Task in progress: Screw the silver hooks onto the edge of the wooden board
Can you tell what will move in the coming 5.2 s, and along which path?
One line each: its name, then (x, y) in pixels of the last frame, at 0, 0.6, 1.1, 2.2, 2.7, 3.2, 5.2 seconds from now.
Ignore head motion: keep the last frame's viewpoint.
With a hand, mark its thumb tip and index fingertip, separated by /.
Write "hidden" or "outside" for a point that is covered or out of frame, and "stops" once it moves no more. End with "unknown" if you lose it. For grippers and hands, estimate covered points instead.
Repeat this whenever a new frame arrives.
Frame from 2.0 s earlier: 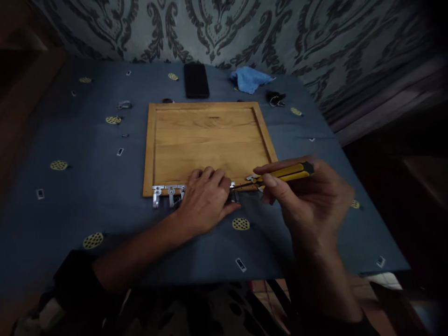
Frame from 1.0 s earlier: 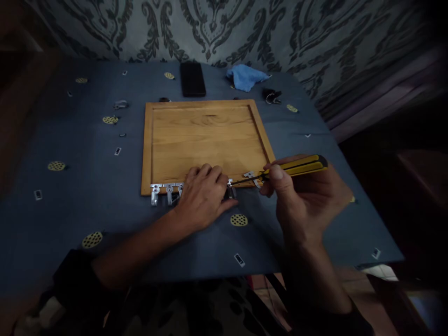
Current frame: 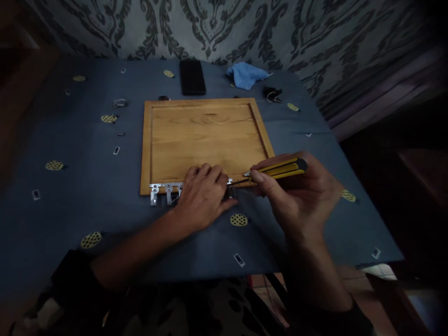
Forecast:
yellow and black screwdriver: (270, 174) (283, 175) (274, 173) (284, 174) (272, 174) (337, 155) (327, 165)
right hand: (248, 169)/(260, 169) (267, 165)/(278, 172) (258, 169)/(264, 164) (275, 165)/(276, 174) (255, 170)/(262, 164) (340, 140)/(314, 159) (294, 169)/(289, 167)

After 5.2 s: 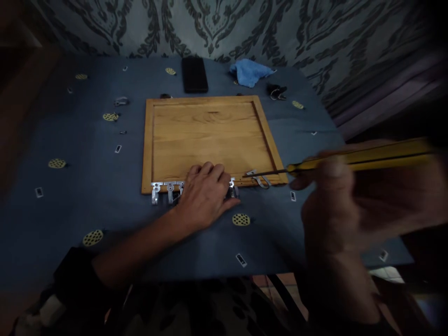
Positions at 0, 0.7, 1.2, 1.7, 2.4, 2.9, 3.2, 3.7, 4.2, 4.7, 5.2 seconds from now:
yellow and black screwdriver: (336, 162) (280, 173) (275, 171) (278, 172) (280, 174) (271, 172) (272, 170) (331, 166) (285, 173) (277, 173) (277, 173)
right hand: (300, 167)/(295, 165) (266, 169)/(271, 173) (263, 170)/(261, 163) unknown

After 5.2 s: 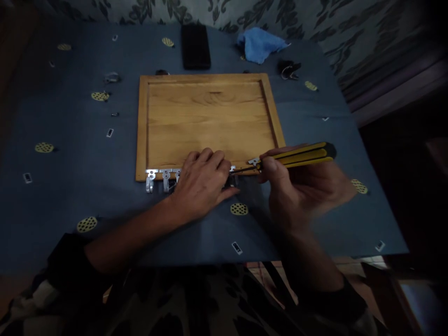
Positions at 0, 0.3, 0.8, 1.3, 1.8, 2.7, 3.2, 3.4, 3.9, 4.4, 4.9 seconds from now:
yellow and black screwdriver: (283, 161) (332, 154) (291, 158) (284, 159) (290, 162) (301, 169) (291, 165) (286, 163) (281, 161) (278, 164) (312, 161)
right hand: (262, 156)/(263, 157) (320, 147)/(305, 150) (277, 153)/(274, 154) (262, 163)/(263, 153) unknown

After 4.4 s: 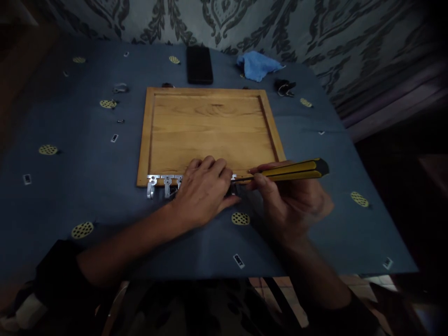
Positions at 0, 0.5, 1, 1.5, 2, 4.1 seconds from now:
yellow and black screwdriver: (280, 174) (313, 170) (291, 170) (287, 172) (312, 150) (257, 163)
right hand: (253, 174)/(254, 170) (291, 163)/(284, 165) (266, 167)/(263, 167) (261, 168)/(261, 170) (304, 143)/(295, 147) unknown

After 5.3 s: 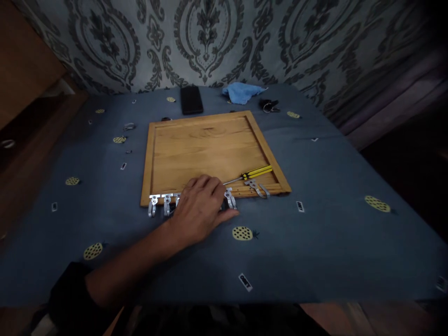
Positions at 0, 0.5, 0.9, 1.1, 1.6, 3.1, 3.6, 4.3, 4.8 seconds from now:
yellow and black screwdriver: (247, 176) (247, 176) (247, 175) (248, 174) (253, 167) (226, 148) stops
silver metal hook: (257, 189) (257, 189) (257, 189) (257, 189) (257, 189) (257, 189) (257, 189) (257, 189) (230, 175)
left hand: (237, 213)/(223, 194) (238, 209)/(222, 194) (229, 175)/(229, 176) (229, 175)/(230, 178) (235, 169)/(233, 172) (120, 147)/(127, 145) (124, 139)/(119, 132) (120, 143)/(127, 147) (119, 144)/(124, 148)

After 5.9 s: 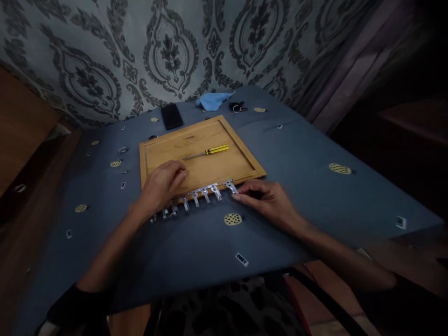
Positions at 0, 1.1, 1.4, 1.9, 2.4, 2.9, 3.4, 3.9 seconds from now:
left hand: (187, 173)/(187, 175) (233, 201)/(222, 186) (234, 201)/(222, 187) (231, 203)/(221, 188) (233, 198)/(222, 190) (233, 197)/(223, 190) (233, 198)/(224, 189) (234, 199)/(226, 187)
right hand: (232, 194)/(236, 199) (229, 194)/(230, 198) (229, 194)/(229, 198) (228, 195)/(230, 200) (229, 193)/(231, 202) (230, 192)/(232, 202) (240, 195)/(229, 189) (244, 194)/(229, 191)

